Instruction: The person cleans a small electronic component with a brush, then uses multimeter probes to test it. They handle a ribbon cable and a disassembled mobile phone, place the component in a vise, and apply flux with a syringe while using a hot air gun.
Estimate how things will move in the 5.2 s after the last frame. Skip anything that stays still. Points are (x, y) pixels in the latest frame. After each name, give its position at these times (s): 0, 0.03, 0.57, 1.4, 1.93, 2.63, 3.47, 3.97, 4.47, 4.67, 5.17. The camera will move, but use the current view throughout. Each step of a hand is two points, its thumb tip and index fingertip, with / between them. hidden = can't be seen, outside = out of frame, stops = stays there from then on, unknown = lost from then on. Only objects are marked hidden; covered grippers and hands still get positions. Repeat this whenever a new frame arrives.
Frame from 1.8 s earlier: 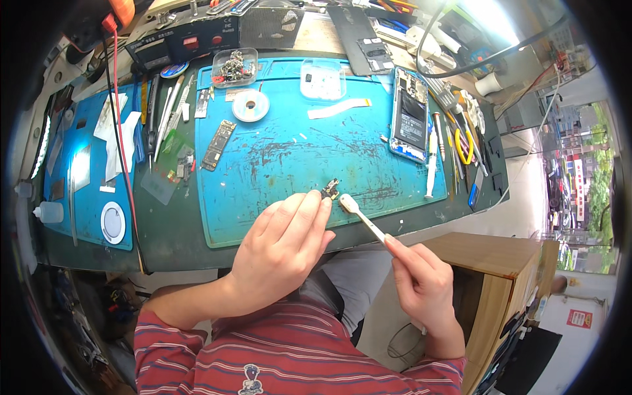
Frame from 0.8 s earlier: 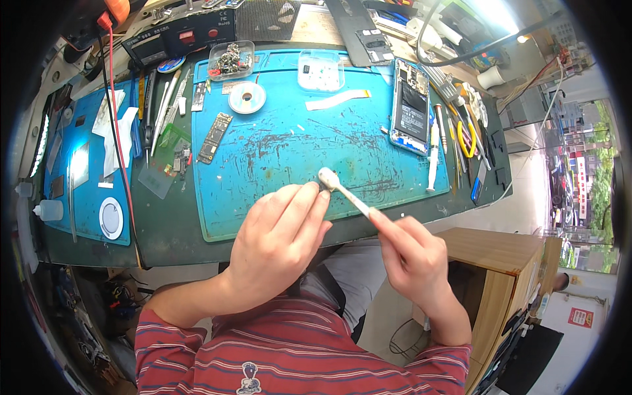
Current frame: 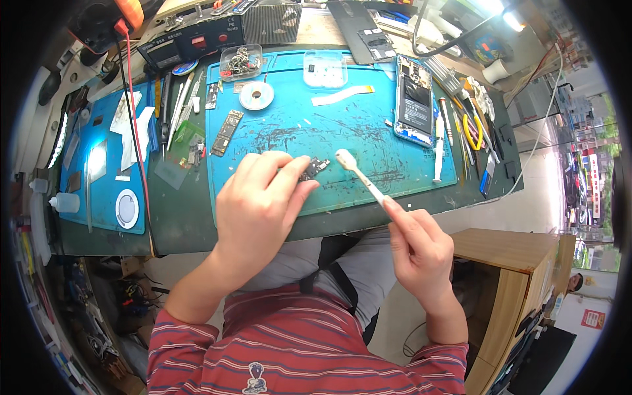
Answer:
white toothbrush: (369, 185) (363, 184) (354, 184) (368, 182) (404, 168) (364, 174) (479, 131) stops
small black circuit board: (314, 169) (315, 168) (318, 169) (320, 168) (319, 166) (315, 162) (370, 215) (295, 184) (302, 166) (331, 142) (326, 147)
white multi-head charging cable: (536, 148) (536, 148) (536, 148) (536, 148) (536, 148) (536, 148) (454, 167) (469, 192) (425, 270) (455, 285) (453, 272)
left hand: (303, 180)/(300, 163) (305, 183)/(302, 167) (306, 181)/(305, 170) (306, 180)/(306, 169) (309, 179)/(307, 168) (304, 171)/(298, 163) (368, 217)/(377, 187) (293, 182)/(292, 163) (296, 175)/(301, 159) (328, 157)/(332, 143) (323, 159)/(332, 142)
right hand: (395, 226)/(388, 198) (390, 226)/(382, 198) (402, 227)/(385, 191) (391, 231)/(377, 198) (421, 214)/(418, 183) (391, 214)/(384, 182) (408, 202)/(393, 198) (433, 264)/(432, 265) (488, 279)/(489, 275) (442, 238)/(433, 228) (355, 183)/(345, 175)

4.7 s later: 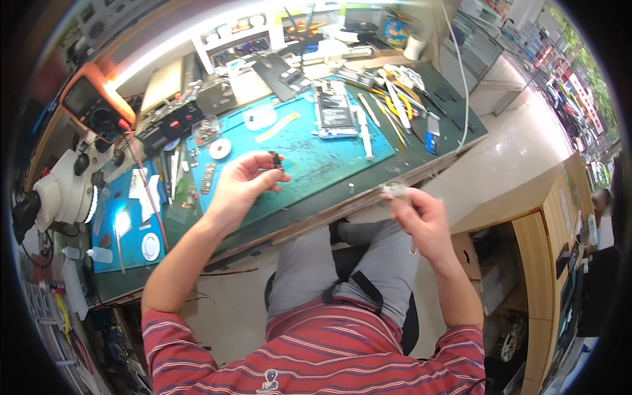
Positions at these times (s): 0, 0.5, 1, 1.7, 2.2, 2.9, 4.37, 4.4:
small black circuit board: (276, 162) (272, 166) (272, 163) (274, 174) (273, 181) hidden (260, 146) (261, 141)
white multi-head charging cable: (413, 232) (373, 208) (379, 208) (399, 217) (409, 216) (461, 102) (354, 127) (356, 126)
red multimeter probe: (235, 273) hidden hidden hidden hidden hidden (235, 293) (234, 295)
left hand: (277, 173)/(279, 163) (272, 174)/(279, 162) (270, 176)/(274, 162) (271, 186)/(274, 173) (271, 193)/(275, 176) (249, 153)/(245, 127) (214, 294)/(213, 290) (213, 295)/(212, 291)
right hand: (399, 203)/(390, 200) (296, 182)/(293, 181) (291, 181)/(286, 178) (283, 185)/(284, 186) (282, 193)/(285, 193) (424, 47)/(418, 39) (294, 142)/(287, 135) (295, 142)/(287, 137)

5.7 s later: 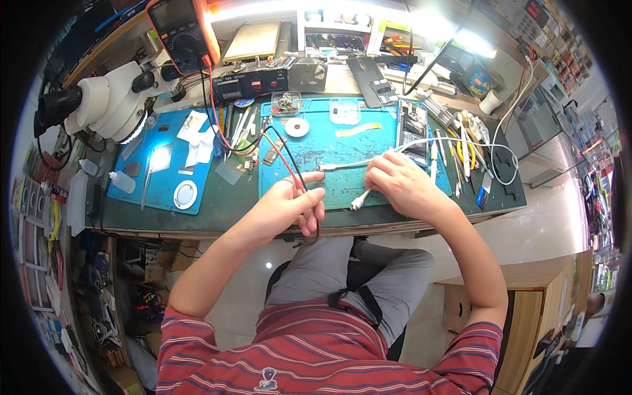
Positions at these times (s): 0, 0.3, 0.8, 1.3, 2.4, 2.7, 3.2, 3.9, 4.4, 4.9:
small black circuit board: (321, 168) (327, 178) (327, 178) (327, 178) (327, 178) (325, 174) (326, 176) (325, 182) stops
red multimeter probe: hidden hidden (476, 305) (468, 225) (287, 233) (262, 194) (281, 199) (284, 200) (281, 199) (276, 202)
black multimeter probe: hidden hidden (478, 302) (466, 234) (377, 230) (349, 176) (345, 171) (346, 223) stops
left hand: (321, 191)/(322, 178) (292, 174)/(331, 178) (249, 221)/(259, 229) (194, 48)/(195, 66) (293, 207)/(302, 190) (289, 178)/(295, 164) (309, 193)/(320, 178) (311, 193)/(317, 175) (310, 193)/(315, 175) (302, 199)/(310, 184)
right hand: (380, 190)/(374, 186) (329, 268)/(316, 247) (490, 277)/(486, 262) (483, 237)/(473, 211) (348, 225)/(351, 199) (348, 178)/(338, 166) (348, 175)/(335, 158) (340, 215)/(335, 197) stops

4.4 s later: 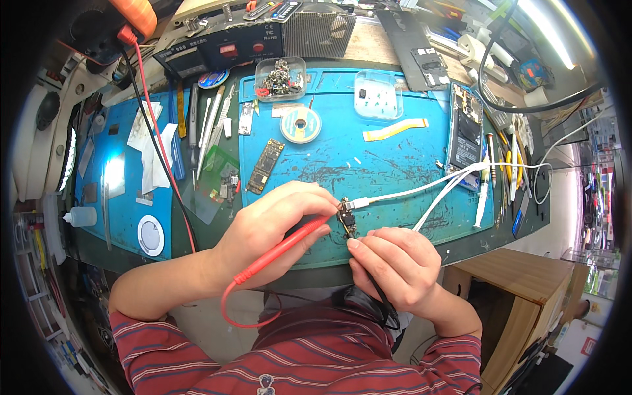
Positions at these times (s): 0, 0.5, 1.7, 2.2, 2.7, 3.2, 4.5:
red multimeter probe: (282, 248) (274, 248) (292, 240) (292, 253) (288, 262) (291, 283) (293, 291)
left hand: (323, 232)/(333, 211) (311, 234)/(323, 220) (321, 233)/(330, 218) (320, 235)/(327, 221) (315, 233)/(326, 223) (313, 240)/(327, 223) (314, 244)/(332, 224)

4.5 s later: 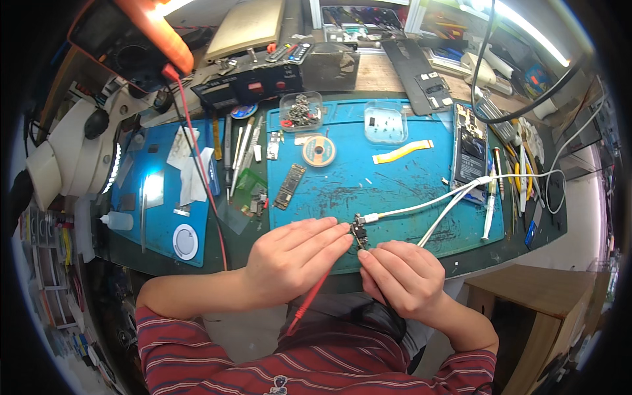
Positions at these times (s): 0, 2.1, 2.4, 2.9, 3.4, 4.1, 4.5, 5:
red multimeter probe: (310, 295) (304, 299) (306, 298) (315, 294) (308, 296) (299, 288) (301, 288) (309, 281)

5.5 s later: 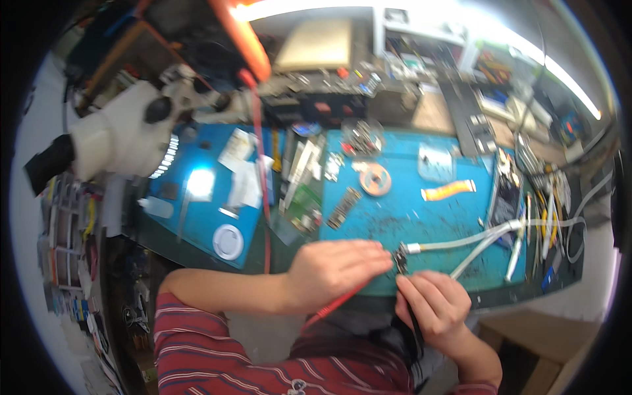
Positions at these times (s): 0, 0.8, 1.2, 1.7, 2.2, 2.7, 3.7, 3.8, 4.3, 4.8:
small black circuit board: (402, 259) (402, 259) (402, 259) (402, 259) (399, 258) (395, 247) (420, 195) (425, 200) (421, 200) (425, 204)
white multi-head charging cable: (512, 226) (512, 226) (512, 226) (512, 226) (510, 228) (520, 248) (519, 239) (520, 241) (519, 239) (521, 244)
red multimeter probe: (338, 301) (340, 299) (342, 298) (340, 302) (332, 305) (339, 256) (387, 205) (385, 206) (376, 210) (379, 212)
black multimeter probe: (412, 316) (412, 319) (412, 319) (418, 316) (434, 241) (428, 236) hidden hidden hidden hidden
right hand: (404, 292)/(404, 279) (406, 293)/(405, 280) (406, 292)/(406, 280) (410, 294)/(411, 279) (422, 260)/(422, 245) (416, 255)/(419, 244) unknown

